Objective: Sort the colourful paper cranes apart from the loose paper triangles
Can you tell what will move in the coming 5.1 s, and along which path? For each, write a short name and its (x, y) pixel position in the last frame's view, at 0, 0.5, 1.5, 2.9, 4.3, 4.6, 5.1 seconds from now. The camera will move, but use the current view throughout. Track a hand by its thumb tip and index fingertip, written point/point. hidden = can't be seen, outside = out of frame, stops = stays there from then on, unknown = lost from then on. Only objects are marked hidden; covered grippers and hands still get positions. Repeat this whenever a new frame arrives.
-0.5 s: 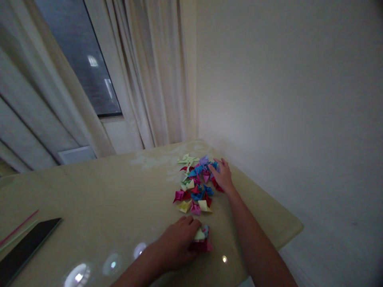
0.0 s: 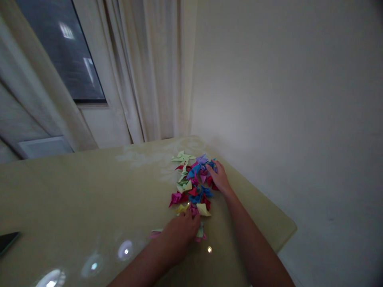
pile of colourful paper cranes: (193, 184) (178, 184) (171, 191) (167, 198) (150, 210) (154, 214) (153, 209)
stack of pastel paper triangles: (193, 233) (193, 220) (181, 174) (178, 185) hidden hidden hidden
left hand: (187, 239)/(201, 217) (203, 232)/(204, 210) (170, 175)/(162, 161) (171, 194)/(169, 190) (146, 219)/(133, 200) (141, 218)/(121, 196) (138, 221)/(127, 199)
right hand: (207, 165)/(210, 161) (185, 173)/(182, 169) (184, 173)/(184, 173) (173, 241)/(170, 203) (136, 192)/(131, 188) (177, 216)/(169, 188) (161, 239)/(161, 199)

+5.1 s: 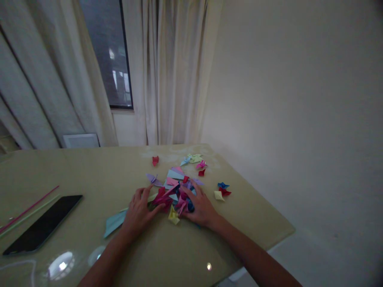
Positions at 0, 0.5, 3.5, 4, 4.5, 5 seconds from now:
pile of colourful paper cranes: (175, 194) (170, 192) (165, 186) (162, 187) (160, 184) (149, 185)
left hand: (162, 202)/(154, 185) (172, 214)/(168, 189) (162, 209)/(167, 191) (175, 220)/(187, 208) (163, 204)/(164, 185) (150, 197)/(139, 179)
right hand: (178, 219)/(179, 189) (211, 182)/(216, 172) unknown

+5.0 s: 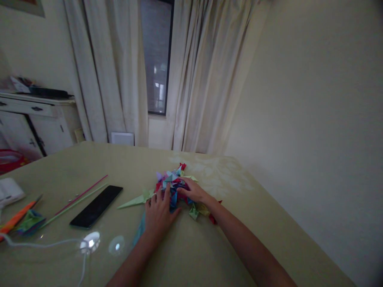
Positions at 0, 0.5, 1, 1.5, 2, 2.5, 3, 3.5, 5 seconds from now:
light green paper crane: (194, 212) (194, 212) (194, 212) (192, 215) (190, 232) (187, 264) (187, 264) hidden hidden
left hand: (176, 205)/(169, 184) (176, 202)/(171, 182) (176, 195)/(168, 185) (177, 199)/(165, 184) (180, 205)/(171, 184) (173, 195)/(161, 180) (167, 191)/(160, 181) unknown
right hand: (176, 190)/(177, 178) (173, 192)/(174, 181) (192, 186)/(191, 173) (193, 224)/(195, 188) (177, 213)/(174, 189) (183, 188)/(184, 178) (185, 186)/(188, 169) (195, 201)/(194, 190) (191, 194)/(188, 191)

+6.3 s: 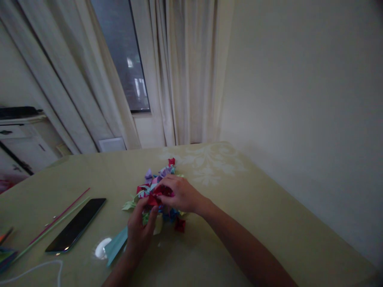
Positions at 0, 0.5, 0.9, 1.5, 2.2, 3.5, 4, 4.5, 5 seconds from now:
red paper crane: (156, 197) (157, 193) (155, 195) (159, 196) (162, 201) stops
left hand: (155, 207)/(153, 199) (154, 204)/(151, 197) (152, 202)/(150, 196) (154, 204)/(153, 202) (155, 205)/(155, 205) (157, 204)/(156, 200) (158, 205)/(157, 199) (162, 206)/(160, 198) (164, 209)/(159, 202)
right hand: (157, 199)/(155, 193) (160, 199)/(153, 190) (163, 195)/(157, 191) (165, 188)/(164, 187) (164, 197)/(165, 196) stops

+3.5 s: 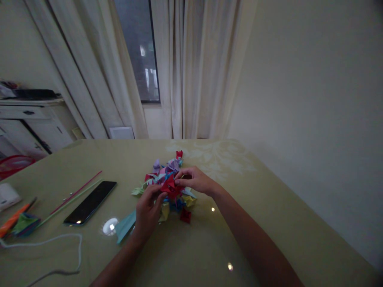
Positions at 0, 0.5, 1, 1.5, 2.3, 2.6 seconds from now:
left hand: (165, 193)/(165, 189) (166, 194)/(166, 188) (170, 196)/(168, 187) (173, 198)/(167, 191) stops
right hand: (173, 184)/(175, 184) (173, 184)/(174, 184) (174, 187)/(175, 185) (174, 186)/(174, 184) (176, 187)/(176, 187) (176, 191)/(176, 190)

